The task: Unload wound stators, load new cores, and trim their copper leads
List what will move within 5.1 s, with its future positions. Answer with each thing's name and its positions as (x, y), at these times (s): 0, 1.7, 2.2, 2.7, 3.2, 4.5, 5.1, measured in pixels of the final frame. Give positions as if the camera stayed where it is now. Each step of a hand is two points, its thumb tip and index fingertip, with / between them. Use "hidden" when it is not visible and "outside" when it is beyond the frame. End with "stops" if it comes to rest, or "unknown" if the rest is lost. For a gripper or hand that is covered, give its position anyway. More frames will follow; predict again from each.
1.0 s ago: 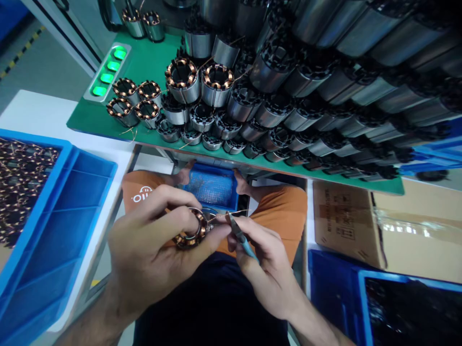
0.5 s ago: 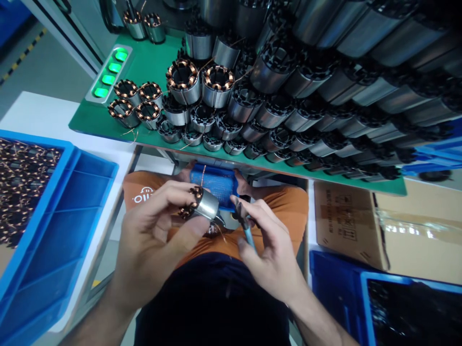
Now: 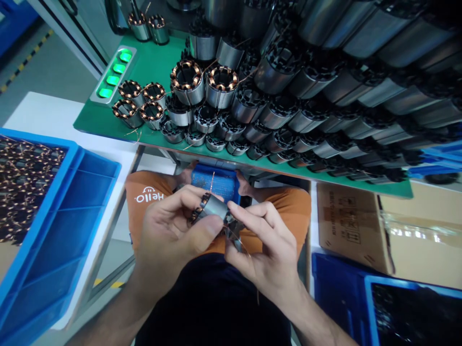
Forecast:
teal-handled wire cutters: (235, 240) (215, 232) (231, 238) (238, 238) (243, 235) (245, 241) (245, 242)
copper-wound stator: (127, 113) (127, 113) (121, 115) (173, 217) (198, 220) (192, 222) (192, 228)
left hand: (221, 215)/(214, 220) (5, 193)/outside (126, 116)/(124, 121) (203, 220)/(186, 224) (224, 221)/(206, 223) (233, 225)/(196, 229) (234, 229)/(198, 234)
right hand: (233, 233)/(229, 203) (220, 245)/(206, 221) (232, 251)/(223, 223) (235, 251)/(214, 218) (239, 253)/(222, 216) (242, 257)/(220, 226) (242, 258)/(220, 226)

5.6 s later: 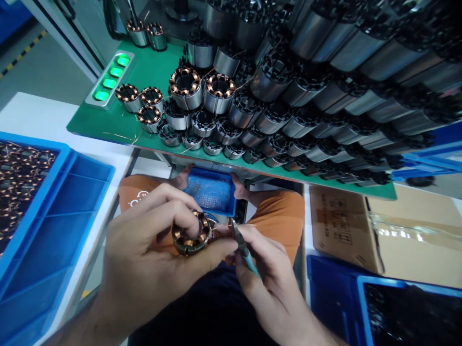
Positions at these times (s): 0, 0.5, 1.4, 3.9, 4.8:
copper-wound stator: (191, 234) (190, 236) (206, 214) hidden hidden
copper-wound stator: (149, 118) (149, 118) (149, 118) (106, 138) (194, 235)
left hand: (231, 233)/(197, 241) (228, 234)/(198, 243) (216, 215)/(213, 217) (129, 146)/(123, 155) (228, 227)/(200, 246)
right hand: (237, 261)/(216, 234) (230, 250)/(210, 241) (238, 245)/(234, 209) unknown

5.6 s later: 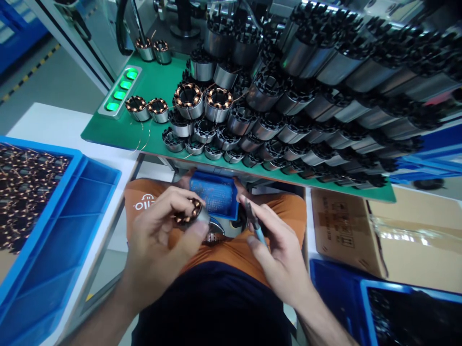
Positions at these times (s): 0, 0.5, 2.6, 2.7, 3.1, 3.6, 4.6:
teal-handled wire cutters: (255, 221) (236, 231) hidden (234, 226) (234, 236) (244, 239) (241, 226)
copper-wound stator: (192, 214) (217, 207) hidden hidden hidden hidden hidden
copper-wound stator: (137, 108) (137, 108) (135, 109) (117, 101) (177, 217) (194, 227) (186, 227)
left hand: (206, 214)/(198, 224) (227, 204)/(221, 210) (137, 113)/(134, 112) (127, 109)/(123, 114) (202, 220)/(189, 225) (226, 225)/(203, 234) (214, 220)/(193, 233)
right hand: (246, 232)/(235, 199) (235, 229)/(236, 199) unknown

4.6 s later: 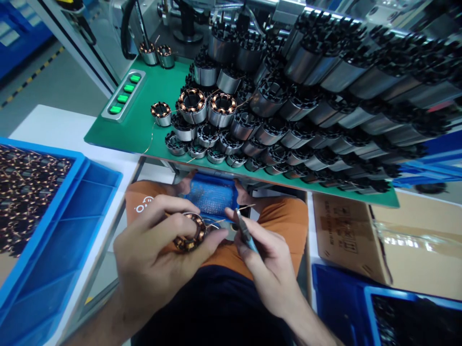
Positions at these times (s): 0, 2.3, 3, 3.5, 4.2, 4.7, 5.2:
teal-handled wire cutters: (245, 232) (220, 229) (237, 238) (246, 242) (248, 244) (235, 236) (234, 233)
copper-wound stator: (161, 113) (161, 113) (143, 196) (195, 229) (197, 231) (211, 206) (215, 207)
left hand: (217, 226)/(197, 239) (25, 147)/(24, 121) (154, 191)/(147, 203) (228, 224)/(207, 235) (228, 227)/(205, 234) (216, 208)/(212, 206) (223, 207)/(221, 205)
right hand: (240, 241)/(225, 211) (219, 239)/(211, 218) (232, 245)/(224, 218) (239, 252)/(228, 213) (241, 251)/(220, 220) (233, 237)/(228, 201) (232, 233)/(231, 198)

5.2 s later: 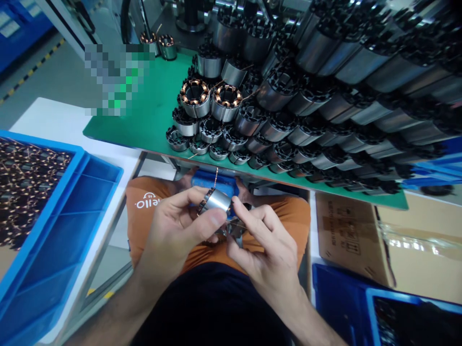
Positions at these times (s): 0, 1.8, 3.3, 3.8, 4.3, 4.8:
teal-handled wire cutters: (236, 233) (217, 229) (252, 244) (252, 245) (237, 236) (236, 234)
copper-wound stator: (196, 98) (196, 98) (202, 236) (201, 236) (213, 208) (216, 211)
left hand: (225, 206)/(222, 203) outside (234, 231)/(208, 247) (231, 227)/(209, 243) (219, 211)/(220, 213) (220, 216)/(224, 212)
right hand: (234, 232)/(234, 196) (215, 232)/(207, 213) (242, 252)/(233, 215) (246, 252)/(227, 219) (236, 237)/(230, 202) (232, 233)/(230, 203)

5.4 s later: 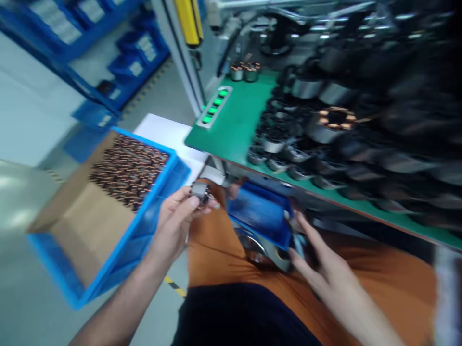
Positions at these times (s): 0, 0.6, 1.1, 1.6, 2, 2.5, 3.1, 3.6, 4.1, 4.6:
teal-handled wire cutters: (297, 237) (283, 244) (273, 250) (307, 270) (336, 284) (348, 289) (351, 297) (327, 273) (331, 278) (318, 265)
copper-wound stator: (201, 193) (79, 193) hidden hidden hidden hidden hidden hidden hidden hidden
copper-wound stator: (336, 125) (336, 125) (336, 125) (331, 117) (301, 240) (295, 248) (291, 251) (303, 232) (313, 237) (301, 228)
left hand: (199, 194)/(198, 194) (88, 188)/(80, 190) (154, 156)/(142, 146) (335, 130)/(329, 123) (317, 245)/(315, 256) (324, 258)/(306, 255) (323, 262)/(304, 256) (302, 234)/(302, 240) (325, 244)/(315, 245) (316, 230)/(301, 230)

